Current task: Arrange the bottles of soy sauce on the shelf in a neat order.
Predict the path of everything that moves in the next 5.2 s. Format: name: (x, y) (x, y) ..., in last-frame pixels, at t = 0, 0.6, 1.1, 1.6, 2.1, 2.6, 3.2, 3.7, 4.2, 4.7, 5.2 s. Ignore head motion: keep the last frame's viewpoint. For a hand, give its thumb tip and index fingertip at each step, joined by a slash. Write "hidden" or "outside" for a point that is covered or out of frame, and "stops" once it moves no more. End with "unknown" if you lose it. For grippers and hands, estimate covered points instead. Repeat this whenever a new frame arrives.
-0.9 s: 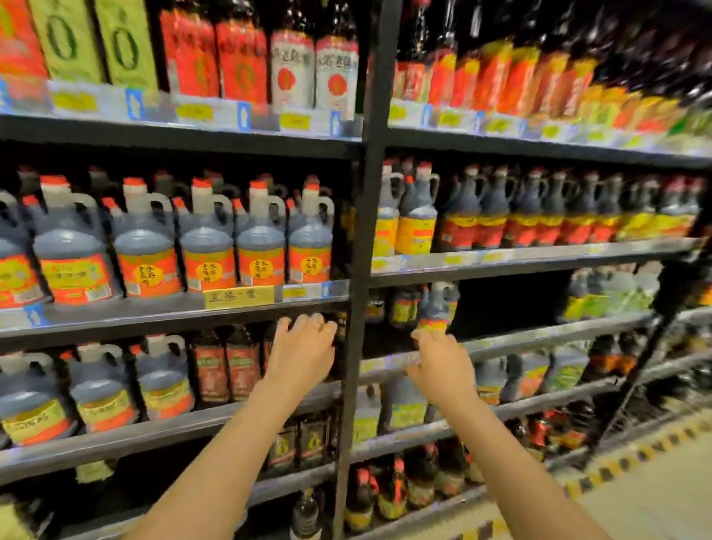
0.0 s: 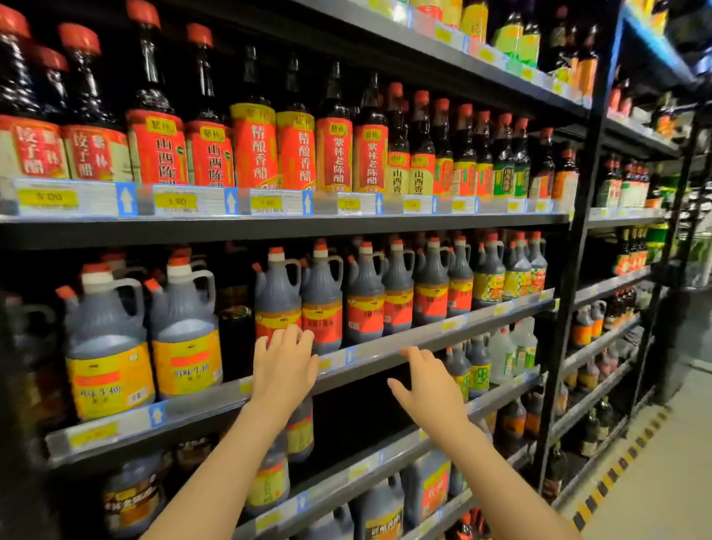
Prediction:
left hand: (307, 374)/(301, 354) (301, 321)/(275, 289) (301, 322)/(254, 296) (298, 328)/(249, 302) (297, 330)/(247, 303) (297, 332)/(246, 306) (299, 333)/(248, 309) (300, 339)/(248, 313) (374, 308)/(358, 280) (384, 300)/(341, 279) (384, 306)/(343, 285)
right hand: (387, 369)/(400, 341) (326, 317)/(343, 283) (310, 320)/(333, 276) (317, 325)/(336, 277) (320, 328)/(336, 277) (320, 331)/(334, 278) (318, 331)/(333, 277) (318, 329)/(335, 279) (392, 293)/(405, 271) (389, 298)/(402, 264) (397, 300)/(406, 266)

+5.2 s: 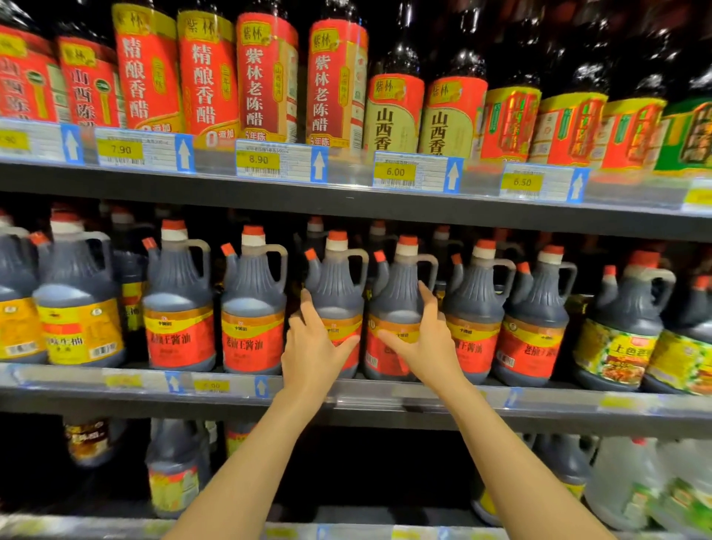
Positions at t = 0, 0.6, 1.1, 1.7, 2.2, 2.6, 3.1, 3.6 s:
left hand: (356, 332)/(299, 287) (353, 333)/(293, 288) (354, 336)/(294, 289) (447, 345)/(428, 304) (490, 340)/(442, 290) (490, 341)/(439, 296) stops
right hand: (377, 329)/(420, 279) (377, 331)/(420, 279) (381, 329)/(424, 277) (500, 341)/(534, 313) (510, 336)/(556, 291) (507, 332)/(551, 291) (513, 337)/(558, 294) (513, 338)/(559, 294)

